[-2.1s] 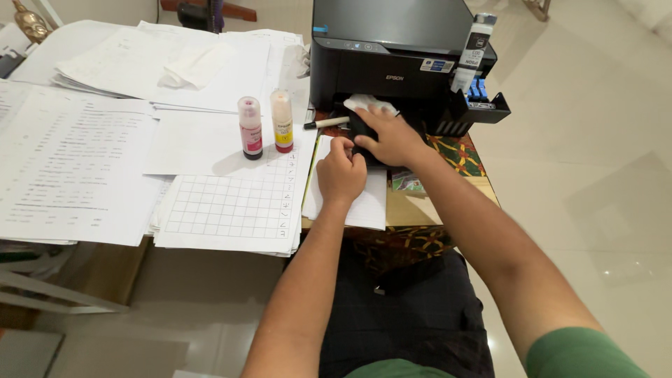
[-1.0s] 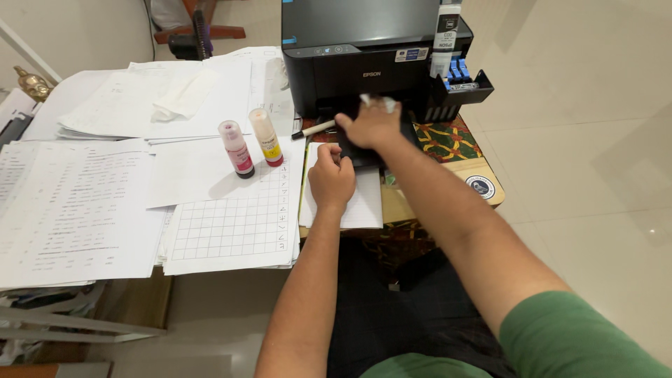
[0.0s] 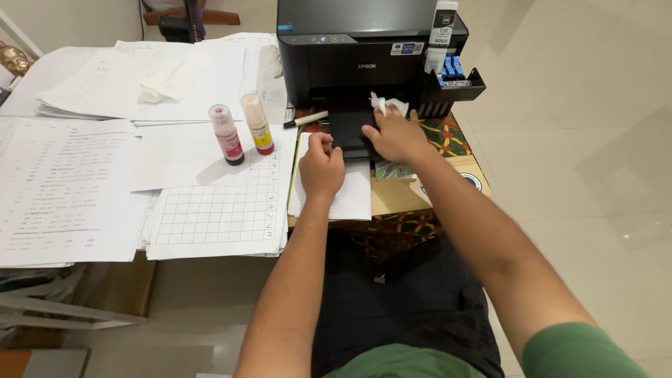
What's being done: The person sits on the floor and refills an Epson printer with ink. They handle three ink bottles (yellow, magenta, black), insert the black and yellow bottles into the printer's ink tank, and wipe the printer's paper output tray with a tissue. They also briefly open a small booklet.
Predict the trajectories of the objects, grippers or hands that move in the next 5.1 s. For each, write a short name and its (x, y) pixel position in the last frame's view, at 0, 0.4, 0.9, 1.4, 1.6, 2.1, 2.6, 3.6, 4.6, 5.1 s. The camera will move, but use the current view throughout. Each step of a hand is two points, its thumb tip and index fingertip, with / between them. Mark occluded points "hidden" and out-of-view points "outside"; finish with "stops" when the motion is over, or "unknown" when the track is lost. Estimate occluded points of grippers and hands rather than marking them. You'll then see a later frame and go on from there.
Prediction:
crumpled white tissue: (390, 105) (358, 141) (431, 131) (435, 132) (435, 132) (433, 128) (376, 137) (333, 110) (346, 134) (386, 147)
left hand: (338, 148)/(330, 141) (335, 151)/(330, 141) (354, 150)/(352, 134) (374, 156)/(375, 127) (376, 156)/(378, 128) (350, 150)/(330, 119) (331, 146)/(307, 115) (301, 131)/(295, 120) (305, 134)/(308, 124) (337, 135)/(330, 129)
right hand: (365, 128)/(378, 106) (352, 176)/(349, 149) (423, 142)/(435, 128) (433, 141)/(440, 125) (433, 142)/(438, 125) (431, 141)/(435, 125) (361, 157)/(363, 143) (319, 140)/(323, 119) (351, 134)/(344, 132) (386, 166)/(378, 156)

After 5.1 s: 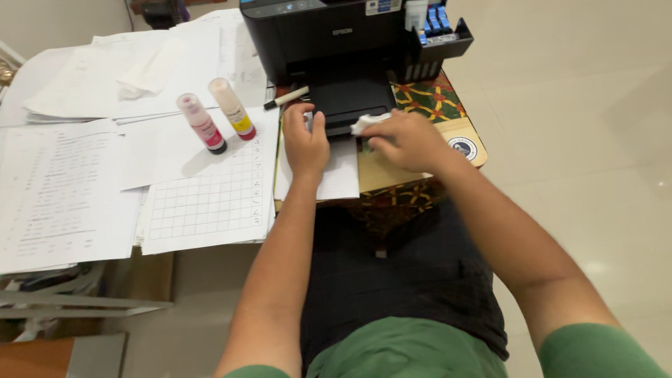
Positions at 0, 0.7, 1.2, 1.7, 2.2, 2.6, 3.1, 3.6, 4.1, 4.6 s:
crumpled white tissue: (370, 123) (387, 80) (382, 80) (427, 111) (400, 109) (397, 123) (383, 111) (364, 109) (369, 113) (375, 119)
left hand: (319, 114)/(312, 109) (324, 131)/(318, 110) (318, 130)/(317, 110) (335, 131)/(333, 128) (334, 124)/(331, 129) (331, 123)/(330, 128) (326, 126)/(331, 121) (306, 113)/(330, 115) (309, 115)/(330, 118) (318, 127)/(326, 113)
right hand: (372, 143)/(362, 133) (376, 106)/(383, 72) (388, 100)/(375, 86) (440, 107)/(432, 90) (406, 131)/(397, 108) (404, 132)/(394, 124) (372, 150)/(370, 123) (339, 156)/(345, 118) (343, 160)/(348, 125) (352, 155)/(353, 130)

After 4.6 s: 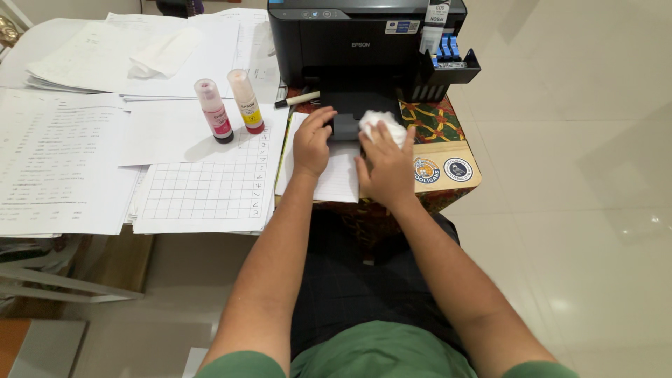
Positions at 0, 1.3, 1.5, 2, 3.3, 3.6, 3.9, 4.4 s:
crumpled white tissue: (382, 126) (422, 138) (432, 131) (391, 120) (398, 134) (349, 135) (395, 65) (363, 79)
left hand: (326, 127)/(336, 115) (339, 127)/(339, 117) (336, 127)/(337, 118) (338, 129)/(338, 119) (339, 145)/(338, 144) (333, 139)/(332, 131) (331, 138)/(329, 124) (329, 137)/(325, 119)
right hand: (356, 158)/(360, 134) (443, 118)/(425, 130) (461, 117)/(443, 117) (383, 151)/(378, 132) (402, 137)/(396, 137) (356, 150)/(350, 135) (378, 87)/(393, 47) (335, 102)/(350, 78)

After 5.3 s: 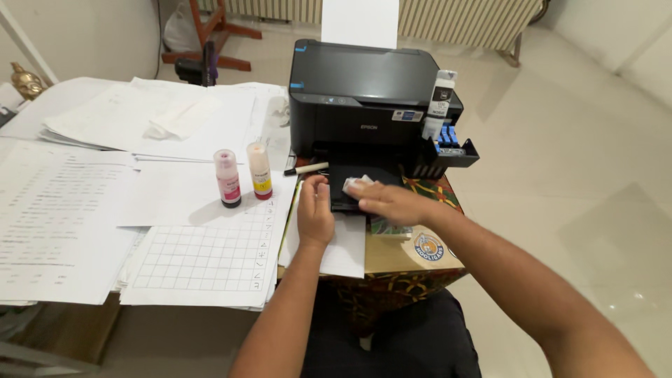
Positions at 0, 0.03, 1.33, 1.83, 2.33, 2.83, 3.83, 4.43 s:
crumpled white tissue: (357, 185) (358, 181) (394, 180) (347, 183) (318, 152) (329, 210) (396, 152) (420, 212)
left hand: (323, 184)/(325, 178) (324, 184)/(326, 178) (323, 183)/(326, 180) (315, 183)/(318, 174) (304, 186)/(307, 174) (307, 182)/(309, 171) (338, 195)/(329, 178) (339, 195)/(331, 181)
right hand: (363, 203)/(349, 188) (365, 198)/(351, 181) (396, 193)/(389, 185) (350, 193)/(342, 177) (324, 166)/(323, 165) (339, 215)/(329, 211) (387, 163)/(397, 140) (429, 212)/(415, 194)

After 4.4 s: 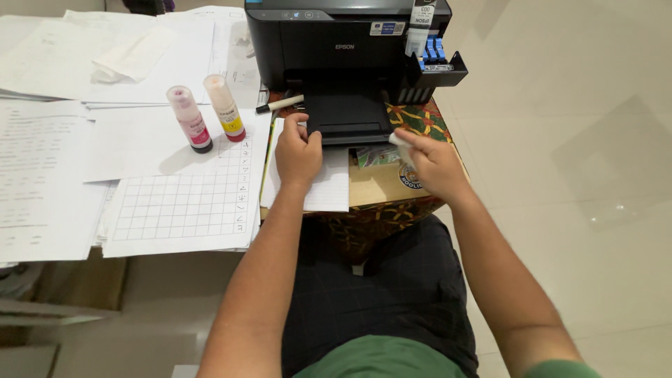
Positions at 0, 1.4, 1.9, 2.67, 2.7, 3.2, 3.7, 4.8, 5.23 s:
crumpled white tissue: (402, 148) (399, 77) (367, 116) (370, 123) (369, 124) (332, 125) (327, 97) (321, 129) (328, 113)
right hand: (411, 147)/(397, 129) (403, 64)/(400, 46) (372, 126)/(373, 125) (380, 124)/(378, 125) (380, 125)/(377, 127) (338, 130)/(336, 130) (325, 99)/(325, 97) (335, 125)/(331, 127) (341, 122)/(336, 118)

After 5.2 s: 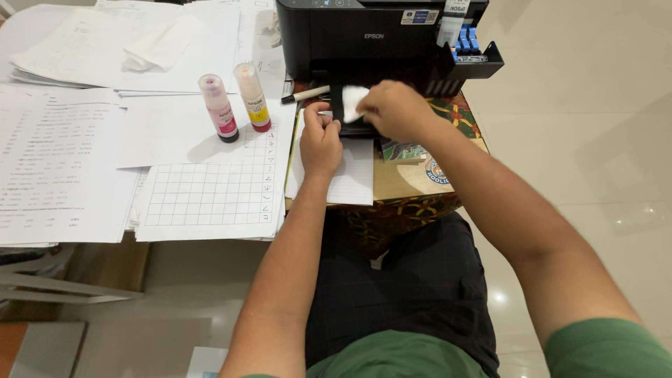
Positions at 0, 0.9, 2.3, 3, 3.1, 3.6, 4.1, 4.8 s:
crumpled white tissue: (354, 103) (385, 111) (345, 107) (395, 78) (418, 62) (438, 106) (407, 80) (408, 112)
right hand: (367, 113)/(362, 108) (405, 119)/(396, 119) (363, 119)/(356, 119) (415, 78)/(412, 78) (425, 75)/(427, 73) (443, 115)/(440, 114) (412, 93)/(411, 90) (422, 129)/(412, 122)

